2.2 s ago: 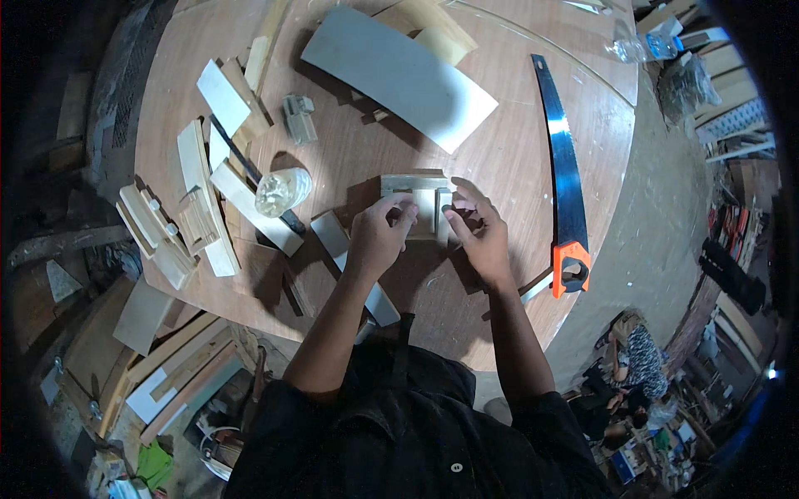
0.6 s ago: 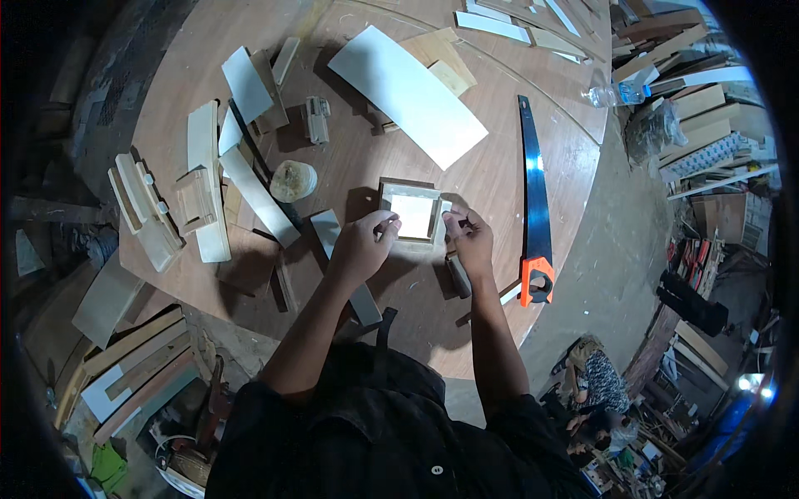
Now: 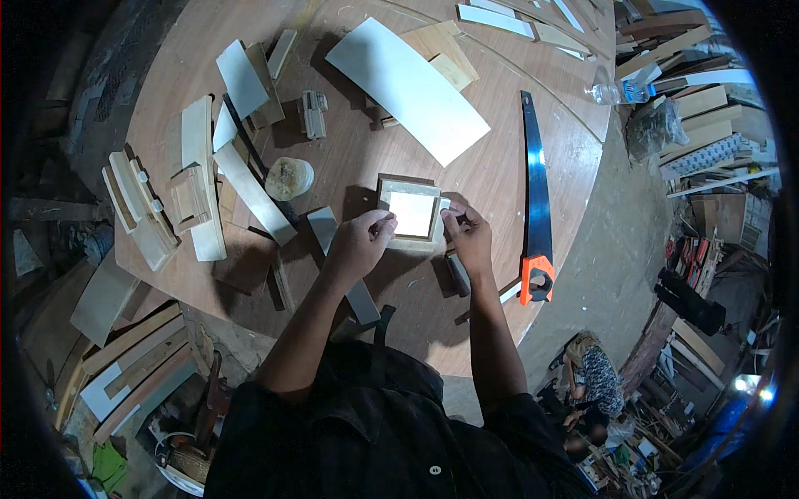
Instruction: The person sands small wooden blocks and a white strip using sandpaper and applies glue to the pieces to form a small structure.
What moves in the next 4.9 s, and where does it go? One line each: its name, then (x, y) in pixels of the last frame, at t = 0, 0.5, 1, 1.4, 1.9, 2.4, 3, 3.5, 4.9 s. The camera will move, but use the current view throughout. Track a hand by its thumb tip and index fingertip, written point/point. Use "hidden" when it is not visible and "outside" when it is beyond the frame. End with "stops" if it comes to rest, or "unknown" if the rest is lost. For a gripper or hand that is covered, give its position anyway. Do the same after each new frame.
small white-faced wooden strip: (441, 221) (440, 222) (438, 222) (438, 221) (438, 220) (438, 220) (455, 216) (429, 283) (411, 323)
left hand: (391, 221)/(389, 217) (391, 222)/(390, 218) (391, 221)/(389, 218) (392, 222)/(391, 218) (393, 222)/(391, 218) (393, 224)/(392, 218) (395, 229)/(393, 224) (418, 306)/(412, 279) (405, 340)/(396, 336)
right hand: (445, 213)/(449, 206) (444, 215)/(448, 209) (442, 211)/(447, 204) (443, 214)/(447, 206) (441, 211)/(447, 204) (441, 212)/(447, 204) (459, 212)/(464, 203) (438, 289)/(439, 266) (417, 341)/(419, 312)

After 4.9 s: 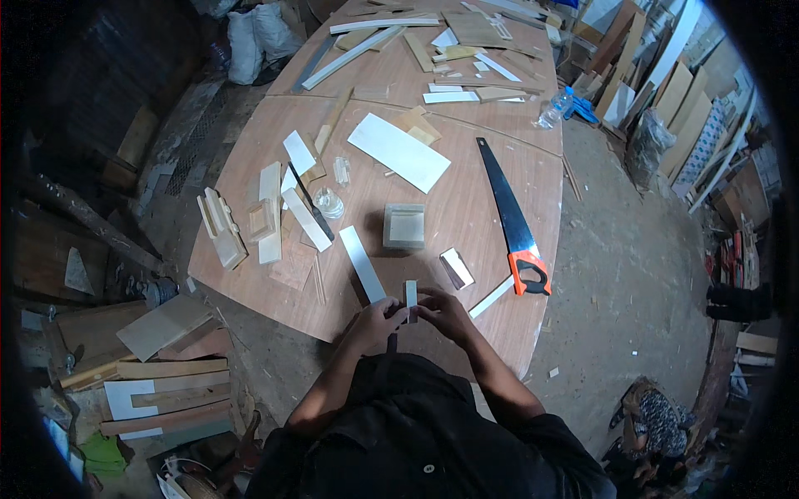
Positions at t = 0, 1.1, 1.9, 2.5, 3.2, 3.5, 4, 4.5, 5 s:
small white-faced wooden strip: (411, 298) (435, 246) (399, 295) (375, 308) (394, 326) hidden hidden hidden hidden
sandpaper-wrapped sanding block: (456, 268) (456, 268) (456, 268) (450, 266) (421, 305) (431, 316) (432, 321) (444, 334) (437, 337)
left hand: (406, 311)/(401, 315) (398, 262)/(393, 253) (404, 287)/(405, 287) (370, 293)/(379, 289) (399, 324)/(399, 314) (412, 332)/(417, 323) (422, 342)/(437, 328) (425, 342)/(442, 326) (414, 335)/(420, 327)
right hand: (415, 310)/(417, 291) (437, 255)/(442, 250) (410, 302)/(413, 289) (444, 285)/(460, 256) (430, 321)/(425, 289) (439, 329)/(433, 297) (440, 333)/(432, 294) (448, 339)/(442, 304) (440, 345)/(435, 307)

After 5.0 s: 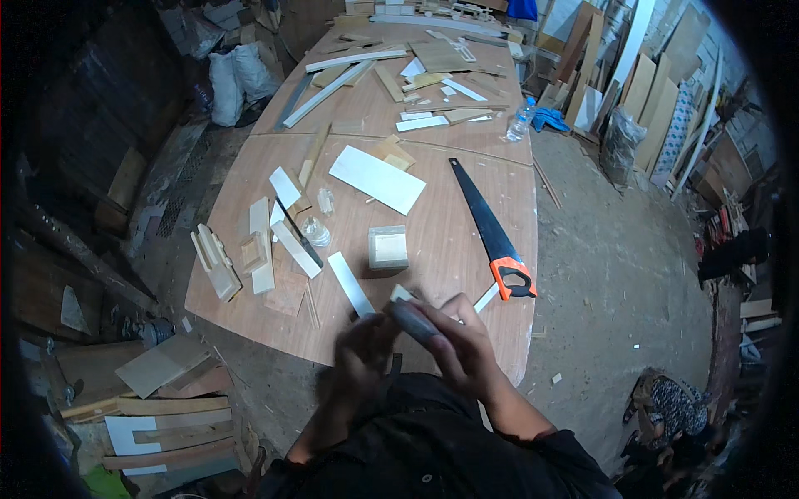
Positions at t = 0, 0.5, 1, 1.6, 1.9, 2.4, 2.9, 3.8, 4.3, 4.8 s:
small white-faced wooden strip: hidden hidden hidden (378, 312) hidden hidden hidden hidden hidden (328, 310)
sandpaper-wrapped sanding block: (415, 319) (411, 311) (422, 301) (442, 281) (403, 290) (396, 282) (394, 281) (360, 276) (359, 278) (414, 257)
left hand: (398, 330)/(403, 323) (393, 329)/(399, 326) (392, 325)/(400, 319) (372, 316)/(383, 315) (389, 326)/(393, 316) (393, 325)/(399, 320) (382, 314)/(389, 311) (346, 310)/(368, 307) (318, 298)/(336, 292) (315, 311)/(325, 306)
right hand: (421, 331)/(411, 296) (419, 320)/(406, 285) (421, 316)/(410, 275) (472, 303)/(451, 267) (424, 320)/(410, 276) (417, 321)/(405, 274) (411, 324)/(403, 280) (377, 313)/(363, 271) (381, 312)/(367, 271) (451, 273)/(409, 248)

